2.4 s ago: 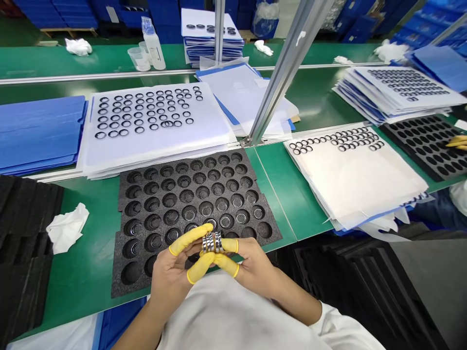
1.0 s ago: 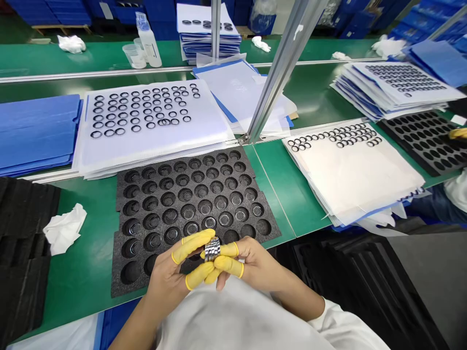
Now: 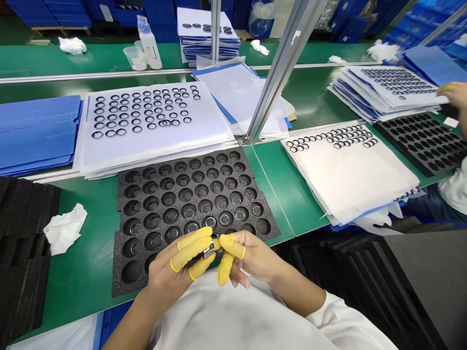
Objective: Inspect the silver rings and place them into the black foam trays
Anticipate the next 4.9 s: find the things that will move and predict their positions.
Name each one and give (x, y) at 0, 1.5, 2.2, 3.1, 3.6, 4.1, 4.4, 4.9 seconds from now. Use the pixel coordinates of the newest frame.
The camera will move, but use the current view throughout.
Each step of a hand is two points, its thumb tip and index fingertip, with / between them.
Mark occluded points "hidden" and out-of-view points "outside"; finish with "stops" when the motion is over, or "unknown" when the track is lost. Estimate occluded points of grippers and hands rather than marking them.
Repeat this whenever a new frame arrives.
stack of silver rings: (210, 250) (218, 245) (225, 250) (227, 247) (228, 245) (229, 239) (231, 238) (222, 250)
left hand: (210, 254)/(210, 240) (220, 260)/(218, 227) (220, 258)/(227, 232) (226, 259)/(233, 235) (227, 259)/(227, 231) unknown
right hand: (222, 235)/(222, 265) (215, 272)/(206, 265) (227, 270)/(214, 279) (229, 244)/(222, 271) (227, 245)/(225, 269) (236, 237)/(251, 261) (233, 240)/(233, 273) (219, 267)/(211, 283)

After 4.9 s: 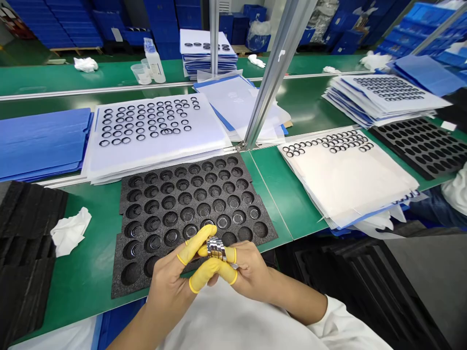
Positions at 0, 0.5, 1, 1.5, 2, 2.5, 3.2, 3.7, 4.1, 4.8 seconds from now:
stack of silver rings: (216, 248) (211, 253) (212, 252) (212, 247) (217, 251) (213, 252) (218, 258) stops
left hand: (212, 261)/(215, 229) (213, 269)/(209, 231) (216, 265)/(213, 231) (217, 257)/(221, 227) (214, 270)/(216, 235) (210, 266)/(210, 230) (217, 270)/(222, 239) (214, 270)/(219, 233) (208, 264)/(214, 233) (201, 260)/(214, 238)
right hand: (212, 263)/(206, 281) (213, 264)/(219, 275) (224, 248)/(203, 282) (214, 241)/(221, 267) (208, 264)/(199, 275) (212, 268)/(200, 274) (218, 268)/(197, 288) (216, 288)/(200, 293) (208, 277)/(209, 276) (224, 256)/(222, 259)

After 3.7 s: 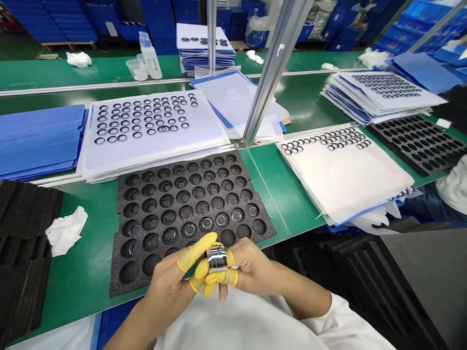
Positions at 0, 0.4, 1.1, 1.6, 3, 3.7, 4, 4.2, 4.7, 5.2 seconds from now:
stack of silver rings: (217, 259) (217, 260) (217, 259) (224, 244) (212, 259) (212, 258) (226, 231) (227, 235) (220, 241) (221, 251)
silver ring: hidden hidden hidden hidden hidden hidden (209, 244) (212, 249) (198, 251) (196, 270)
left hand: (214, 268)/(218, 230) (207, 262)/(213, 230) (200, 257)/(213, 235) (202, 259)/(201, 225) (210, 263)/(211, 233) (201, 260)/(210, 235) (200, 255)/(205, 238) (205, 257)/(208, 247) (191, 249)/(196, 249) (192, 262)/(196, 258)
right hand: (215, 286)/(200, 290) (208, 274)/(208, 273) (223, 253)/(221, 256) (221, 250)/(212, 258) (209, 266)/(214, 280) (220, 253)/(219, 265) (220, 243)/(209, 241) (219, 247)/(213, 248) (228, 242)/(220, 250) (229, 249)/(220, 258)

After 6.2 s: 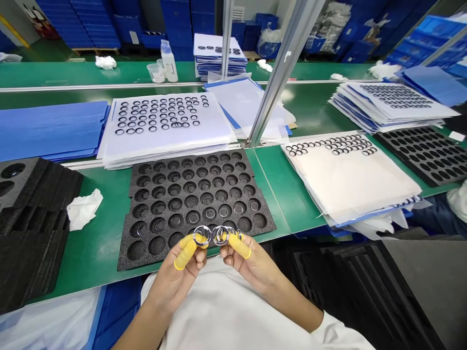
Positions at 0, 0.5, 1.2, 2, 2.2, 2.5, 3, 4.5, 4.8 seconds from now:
stack of silver rings: (223, 235) (237, 222) (224, 228) (214, 230) (213, 231) (216, 231) (219, 231) (226, 235) (219, 235)
silver ring: (202, 235) (169, 230) (158, 244) stops
silver ring: hidden hidden hidden hidden hidden (205, 230) (174, 232) (177, 240) (177, 240)
left hand: (193, 246)/(197, 242) (169, 240)/(168, 234) (194, 245)/(196, 230) (203, 230)/(205, 240) (200, 232)/(203, 242) (198, 231)/(200, 241) (169, 238)/(170, 238) (205, 253)/(210, 239) (213, 242)/(213, 247)
right hand: (230, 236)/(223, 243) (233, 225)/(228, 223) (217, 231)/(216, 230) (223, 225)/(218, 243) (222, 227)/(217, 243) (221, 226)/(217, 238) (226, 226)/(224, 239) (227, 233)/(220, 233) (224, 230)/(218, 242)

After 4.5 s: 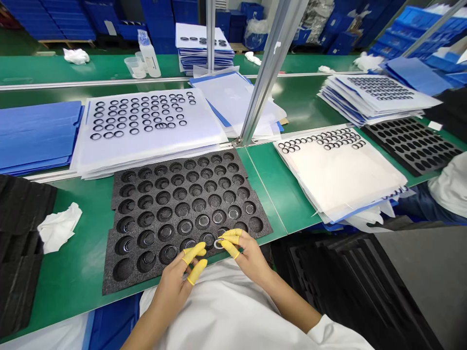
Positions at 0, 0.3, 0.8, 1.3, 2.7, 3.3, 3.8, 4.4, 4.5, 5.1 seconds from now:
stack of silver rings: (220, 243) (211, 248) (212, 248) (227, 229) (239, 226) (235, 229) (224, 233) (223, 241) (223, 242) (226, 244)
left hand: (199, 264)/(204, 248) (205, 257)/(206, 259) (205, 256)/(206, 257) (208, 251)/(213, 245) (208, 241)/(215, 234) (208, 244)/(216, 237) (204, 238)/(212, 227) (210, 243)/(219, 237) (211, 245)/(220, 238) (215, 246)/(221, 239)
right hand: (221, 242)/(214, 240) (216, 244)/(211, 255) (220, 244)/(216, 259) (230, 235)/(225, 232) (241, 228)/(237, 228) (237, 234)/(233, 232) (227, 242)/(225, 243) (229, 246)/(226, 234) (229, 244)/(225, 237) (233, 242)/(229, 240)

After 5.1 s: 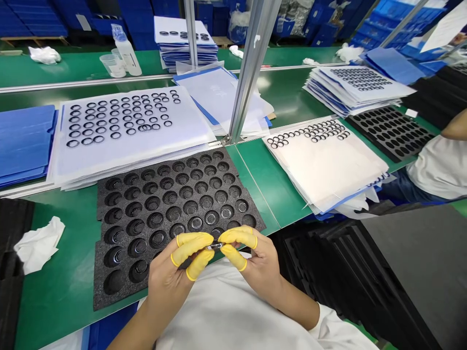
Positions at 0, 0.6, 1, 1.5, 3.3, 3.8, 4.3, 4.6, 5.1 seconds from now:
stack of silver rings: (216, 246) (217, 245) (217, 243) (218, 243) (236, 229) hidden hidden hidden hidden
dark-rimmed silver ring: (72, 144) (72, 144) (72, 144) (72, 144) (72, 144) (72, 144) (72, 144) (85, 128) (99, 126)
dark-rimmed silver ring: (168, 123) (168, 123) (168, 123) (168, 123) (168, 123) (168, 123) (168, 123) (168, 123) (178, 120)
left hand: (205, 249)/(211, 242) (207, 249)/(218, 239) (208, 250)/(214, 241) (205, 251)/(214, 243) (201, 248)/(208, 240) (144, 185)/(150, 180) (97, 141)/(90, 137) (108, 139)/(102, 134) (120, 140)/(117, 135)
right hand: (223, 243)/(218, 241) (220, 247)/(216, 240) (223, 243)/(217, 241) (221, 246)/(218, 231) (240, 229)/(233, 229) unknown

